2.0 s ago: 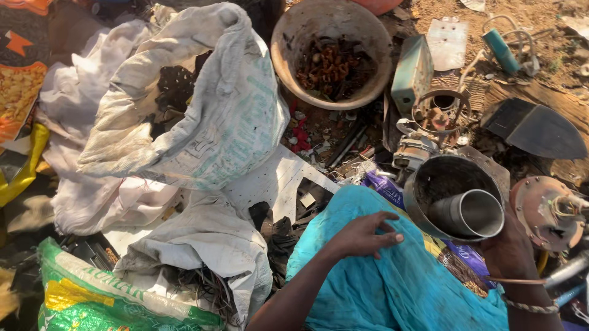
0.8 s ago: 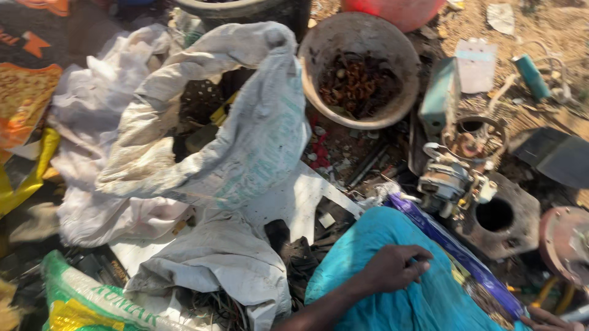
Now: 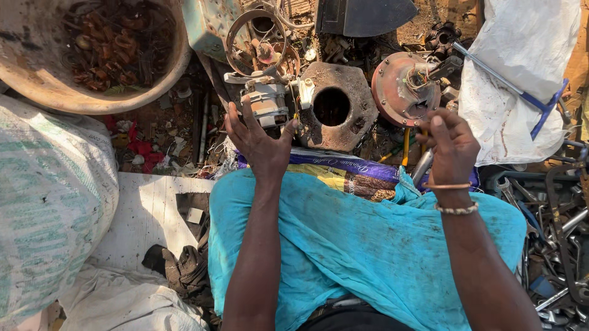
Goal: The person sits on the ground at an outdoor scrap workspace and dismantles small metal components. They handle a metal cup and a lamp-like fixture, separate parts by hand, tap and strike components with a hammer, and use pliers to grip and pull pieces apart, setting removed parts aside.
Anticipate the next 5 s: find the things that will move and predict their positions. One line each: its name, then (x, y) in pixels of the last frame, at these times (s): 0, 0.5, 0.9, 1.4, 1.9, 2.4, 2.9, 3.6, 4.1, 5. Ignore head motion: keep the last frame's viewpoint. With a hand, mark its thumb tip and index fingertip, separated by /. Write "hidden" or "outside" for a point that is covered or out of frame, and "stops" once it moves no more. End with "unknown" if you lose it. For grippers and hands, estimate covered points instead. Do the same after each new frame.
ringed metal lantern frame: (259, 46) (259, 46) (259, 42) (267, 35) (287, 29) (301, 27) (405, 17) (329, 55) stops
small grey electric motor: (265, 103) (269, 98) (269, 98) (258, 100) (255, 102) (258, 107) (212, 95) (206, 118) stops
round reddish metal lantern tank: (406, 88) (406, 88) (406, 88) (406, 88) (406, 88) (406, 88) (406, 88) (406, 88) (406, 87) (416, 50)
small brass valve with black knob: hidden hidden hidden hidden hidden hidden hidden (318, 113) (331, 106) (331, 104)
left hand: (296, 122)/(245, 100) (301, 128)/(248, 91) (301, 129)/(243, 94) (294, 126)/(227, 93) (288, 131)/(235, 96) (283, 150)/(222, 96) (236, 125)/(190, 107) (295, 116)/(265, 89) (318, 135)/(320, 100) (315, 135)/(323, 107)
right hand: (437, 116)/(437, 111) (434, 52)/(460, 44) (284, 63)/(297, 47) (291, 31)/(297, 46) (320, 28)/(316, 40) outside/(334, 16) outside/(459, 5) (375, 31)/(360, 48) (399, 88)/(445, 64) (323, 111)/(339, 100)

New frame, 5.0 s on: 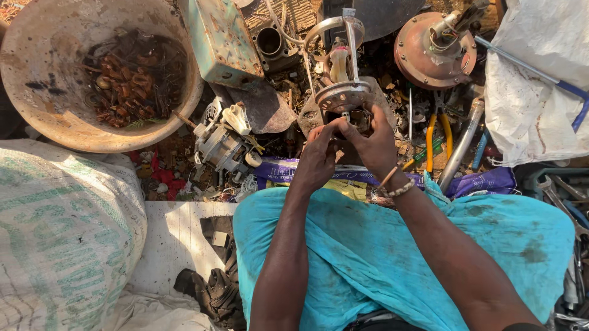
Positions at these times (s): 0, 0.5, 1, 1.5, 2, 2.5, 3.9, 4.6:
ringed metal lantern frame: (340, 66) (332, 91) (330, 101) (329, 99) (331, 103) stops
steel-handled hammer: (463, 143) (463, 143) (463, 143) (469, 135) (471, 155) (484, 164) (455, 171) (409, 191)
small brass valve with black knob: (348, 120) (381, 126) (388, 130) (380, 129) stops
purple and yellow printed bag: (350, 179) (350, 179) (350, 179) (350, 179) (350, 179) (361, 181) (380, 196) (380, 196)
left hand: (333, 149)/(340, 121) (341, 140)/(336, 115) (344, 139)/(341, 125) (341, 139)/(331, 132) (332, 134)/(322, 130) (319, 173)/(312, 163) (318, 91)/(291, 61) (338, 97)/(307, 59)
right hand: (340, 127)/(355, 112) (370, 138)/(377, 109) (400, 140)/(408, 119) (444, 119)/(448, 117) (459, 146)/(450, 141) (475, 180)/(482, 150) (435, 191)/(432, 177) (399, 196)/(388, 193)

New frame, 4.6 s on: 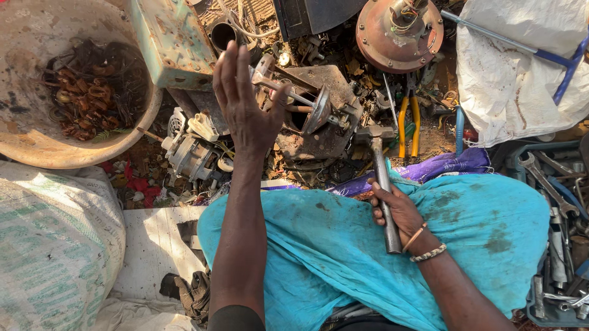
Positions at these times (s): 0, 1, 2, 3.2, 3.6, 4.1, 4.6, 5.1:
ringed metal lantern frame: (293, 97) (281, 101) (285, 116) (315, 116) (315, 113) (312, 113) (294, 111) (293, 110)
steel-handled hammer: (383, 179) (370, 189) stops
small brass valve with black knob: (344, 118) (343, 117) (333, 125) (366, 126) (363, 127) (358, 139) (344, 129) (346, 129)
left hand: (295, 89)/(258, 52) (325, 112)/(290, 111) (301, 120)/(283, 102) (298, 112)/(282, 84) (296, 108)/(287, 95) (292, 108)/(286, 98) (271, 99)/(274, 97) (274, 98)/(276, 98)
right hand: (376, 185)/(368, 181) (340, 139)/(366, 95) (353, 126)/(336, 98) (361, 147)/(363, 122) (367, 136)/(365, 112) (376, 124)/(359, 137) (346, 144)/(349, 114) (353, 137)/(357, 111)

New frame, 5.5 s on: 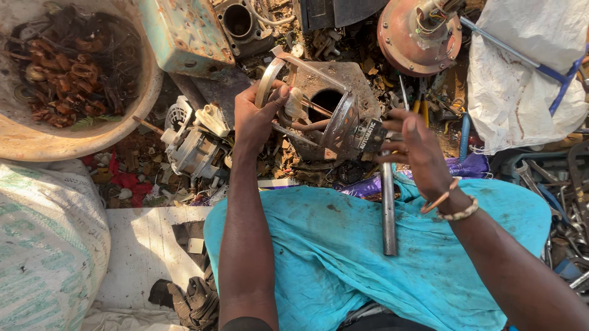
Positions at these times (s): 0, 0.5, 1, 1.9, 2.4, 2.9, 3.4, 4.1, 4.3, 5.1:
ringed metal lantern frame: (308, 104) (310, 104) (313, 104) (309, 102) (308, 104) (310, 104) (291, 92) (332, 104) (343, 123) hidden
small brass valve with black knob: (370, 135) (371, 135) (373, 139) (370, 134) (372, 125) (373, 132) (372, 131) hidden hidden (329, 109)
left hand: (288, 90)/(288, 90) (289, 90)/(290, 92) (293, 89)/(291, 89) (289, 87)/(289, 88) (287, 89)/(287, 88) (287, 89)/(286, 91) (261, 81)/(267, 81) (311, 113)/(306, 87) (313, 136)/(308, 91) (259, 98)/(265, 80)
right hand: (403, 130)/(395, 117) (380, 146)/(388, 109) (382, 157)/(392, 130) (375, 159)/(378, 135) (377, 139)/(373, 128) (381, 119)/(367, 110) (365, 151)/(380, 119) (341, 146)/(372, 89) (353, 151)/(363, 115) (569, 16)/outside

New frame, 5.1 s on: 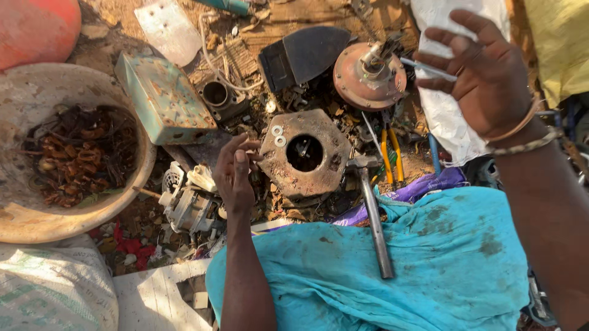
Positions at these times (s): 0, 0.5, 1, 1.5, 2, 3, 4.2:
small brass valve with black knob: (305, 151) (305, 151) (305, 155) (244, 162) (251, 150) hidden hidden
left hand: (239, 154)/(244, 137) (225, 144)/(233, 136) (261, 143)/(260, 137) (220, 151)/(242, 144) (226, 139)/(245, 136) (258, 154)/(270, 152) outside
right hand: (466, 54)/(455, 23) (357, 154)/(360, 142) (308, 151)/(305, 147) (278, 139)/(277, 114) (273, 133)/(275, 118) outside/(226, 319) (345, 186)/(347, 191)

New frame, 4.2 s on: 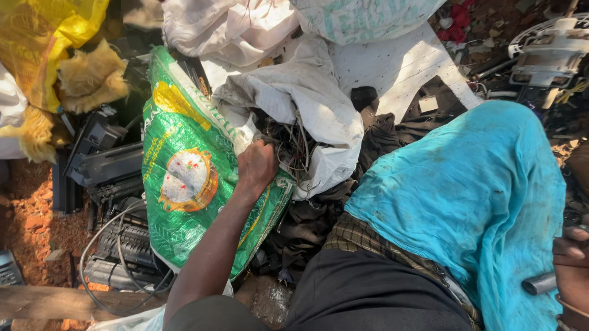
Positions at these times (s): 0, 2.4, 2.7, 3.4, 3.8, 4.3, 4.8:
small brass valve with black knob: hidden hidden hidden (584, 248) outside outside outside
green printed rice sack: (198, 179) (195, 187) (190, 196) (195, 186) (195, 186) hidden hidden
white sack of scrap wires: (290, 124) (290, 124) (290, 124) (273, 139) (267, 115) stops
left hand: (270, 154)/(267, 157) (227, 148)/(214, 147) (231, 180)/(218, 172) (209, 164)/(195, 139) (407, 160)/(406, 130) outside outside

